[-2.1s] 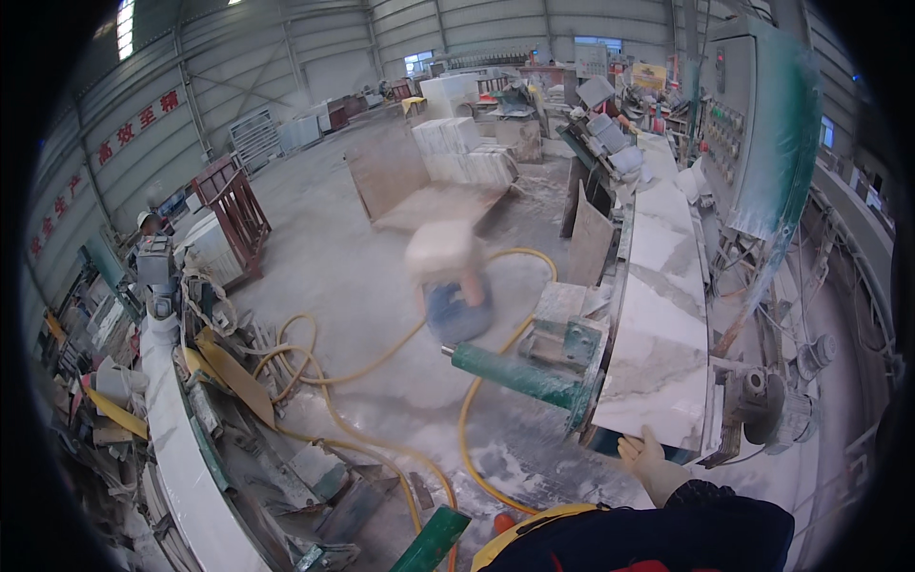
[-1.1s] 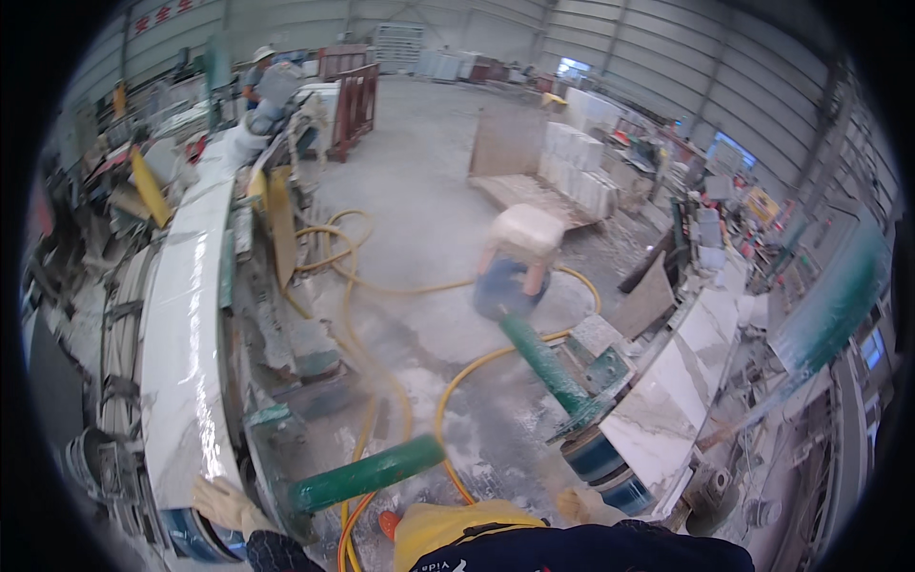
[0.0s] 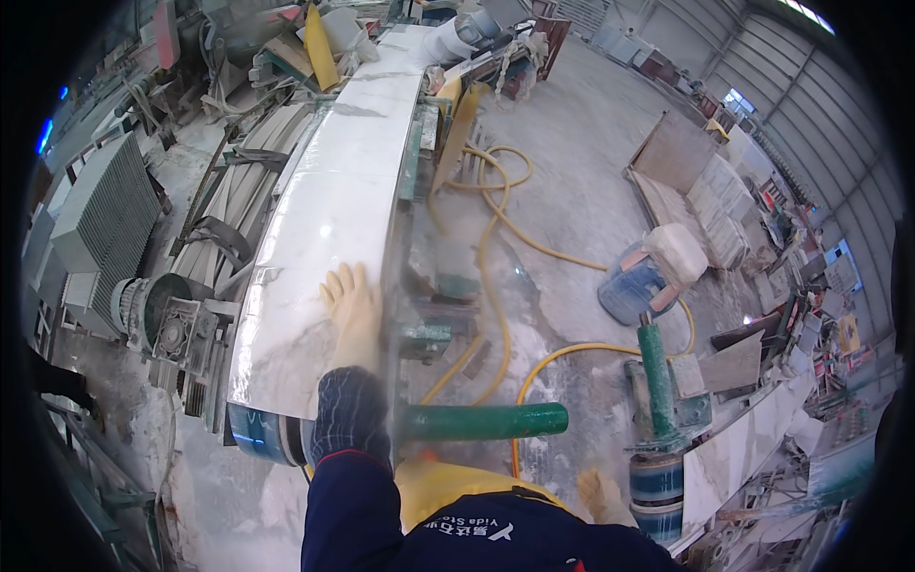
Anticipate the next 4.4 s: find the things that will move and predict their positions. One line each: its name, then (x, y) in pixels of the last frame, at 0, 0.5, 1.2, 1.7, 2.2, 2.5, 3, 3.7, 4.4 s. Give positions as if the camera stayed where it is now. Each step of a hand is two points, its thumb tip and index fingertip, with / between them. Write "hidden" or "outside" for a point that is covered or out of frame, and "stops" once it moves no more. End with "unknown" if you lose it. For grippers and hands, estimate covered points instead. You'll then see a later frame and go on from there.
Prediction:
white marble tile with a broad grey-brown vein: (305, 343) (305, 343) (305, 343) (305, 343) (305, 343) (305, 343) (311, 386) (324, 389) (315, 391)
left hand: (376, 287)/(357, 265) (368, 350)/(366, 326) (250, 372)/(233, 352) (261, 336)/(240, 325) (265, 329)/(249, 309) (267, 307)/(252, 290) (249, 365)/(234, 345) (240, 399)/(229, 381) (230, 412)/(223, 395)
right hand: (600, 471)/(592, 470) (592, 469)/(592, 476) (585, 466)/(578, 465) (595, 479)/(588, 478) (596, 470)/(593, 470) (604, 478)/(599, 479) (592, 458)/(587, 457) (568, 458)/(564, 457) (572, 457)/(568, 457)

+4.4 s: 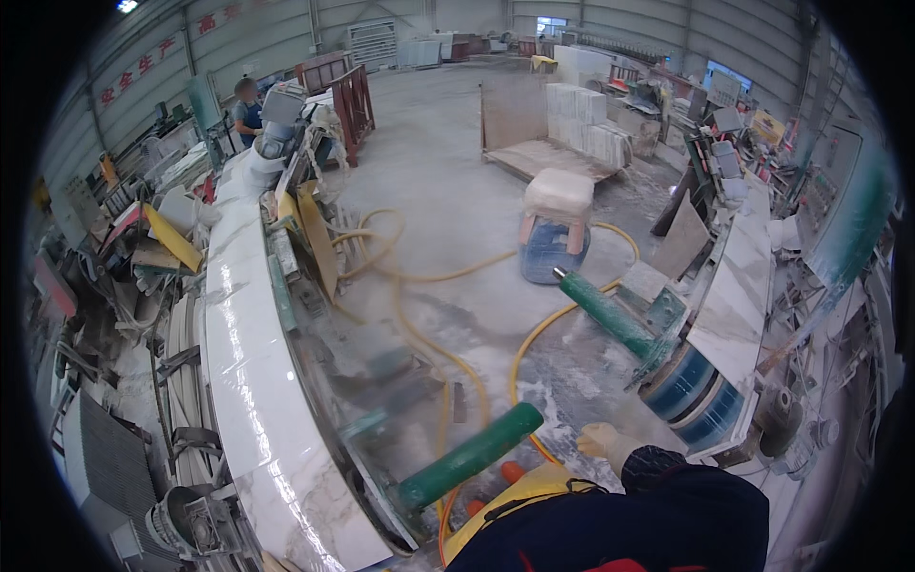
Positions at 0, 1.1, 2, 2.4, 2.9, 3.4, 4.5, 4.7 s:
white marble tile with a broad grey-brown vein: (315, 515) (309, 523) (296, 533) (322, 543) (408, 482) (673, 404) (706, 389) (706, 384)
left hand: (281, 565)/(269, 557) (295, 564)/outside (310, 568)/outside (333, 562)/(314, 562) (339, 515)/(336, 506) (600, 378)/(596, 383) (655, 381)/(647, 384) (655, 379)/(648, 381)
right hand: (581, 429)/(580, 431) (587, 426)/(584, 428) (327, 485)/(324, 486) (337, 518)/(330, 512) (435, 496)/(420, 487) (649, 475)/(647, 460) (679, 448)/(675, 442) (678, 446)/(677, 437)

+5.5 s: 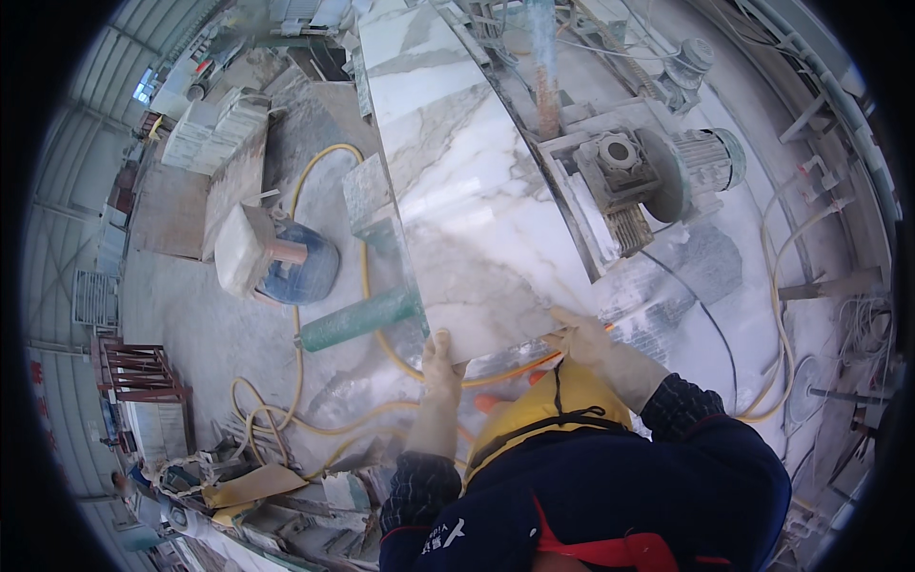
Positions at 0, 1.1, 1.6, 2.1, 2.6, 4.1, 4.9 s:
white marble tile with a broad grey-brown vein: (495, 269) (490, 262) (485, 254) (488, 253) (456, 254) stops
left hand: (442, 331)/(444, 324) (448, 318)/(451, 311) (447, 312)/(449, 306) (436, 349)/(441, 339) (409, 483)/(410, 474) outside outside
right hand: (546, 329)/(540, 308) (554, 307)/(544, 301) (553, 300)/(545, 290) (552, 291)/(545, 285) (517, 326)/(502, 329) (411, 407)/(410, 403) (411, 468)/(408, 465)

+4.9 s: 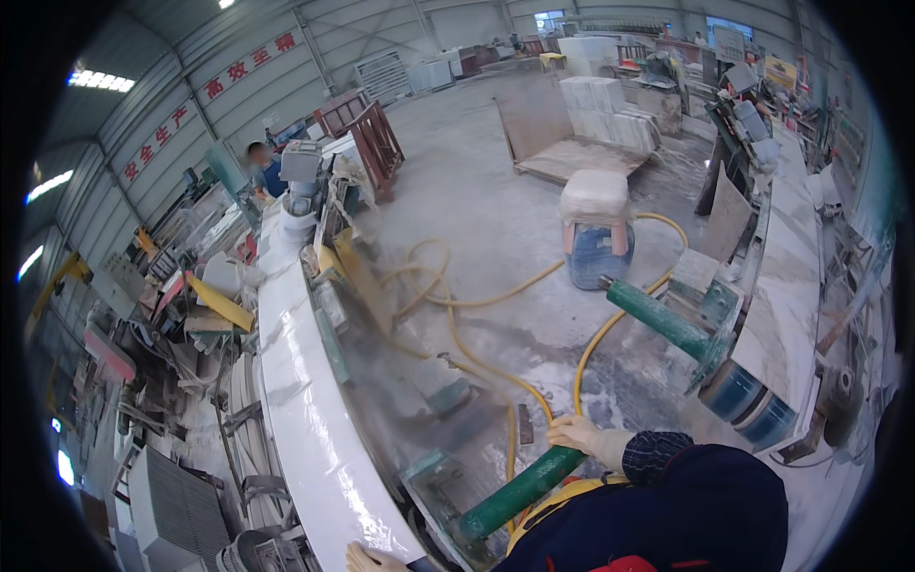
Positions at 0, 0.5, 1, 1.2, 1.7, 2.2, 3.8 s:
left hand: (366, 550)/(356, 548) (369, 552)/(356, 549) (361, 539)/(345, 539) (362, 540)/(345, 541) (364, 544)/(346, 544) (366, 548)/(348, 548) (382, 566)/(358, 559)

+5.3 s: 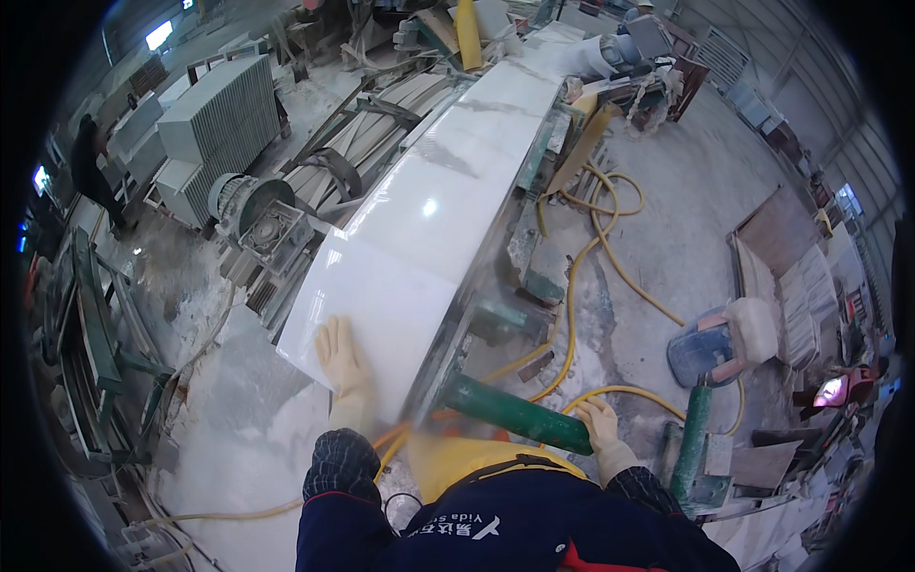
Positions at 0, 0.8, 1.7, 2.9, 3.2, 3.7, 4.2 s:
plain white marble tile: (366, 323) (353, 324) (433, 367) outside outside outside outside
left hand: (352, 343)/(343, 320) (351, 352)/(344, 330) (356, 378)/(358, 372) (637, 524)/(636, 516) (656, 519)/(646, 511) stops
right hand: (587, 404)/(588, 402) (432, 317)/(425, 313) (437, 393)/(433, 367) (575, 569)/(580, 563) outside/(599, 570) outside outside/(610, 570)

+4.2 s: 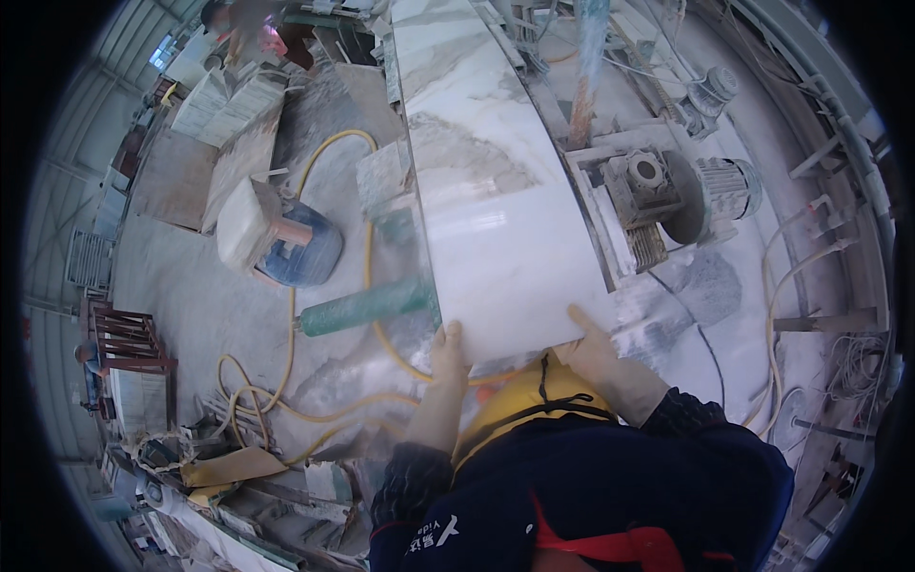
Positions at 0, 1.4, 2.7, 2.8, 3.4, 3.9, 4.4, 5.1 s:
plain white marble tile: (515, 272) (514, 265) (487, 318) (487, 318) (487, 318) (487, 318) hidden hidden
left hand: (456, 323)/(458, 318) (421, 431)/(421, 422) outside outside outside outside outside outside
right hand: (570, 320)/(556, 312) (570, 302)/(558, 294) (450, 413)/(450, 408) (449, 413)/(448, 410) (473, 407)/(474, 398) (407, 389)/(404, 392) (393, 450)/(390, 447) (395, 450)/(393, 446)

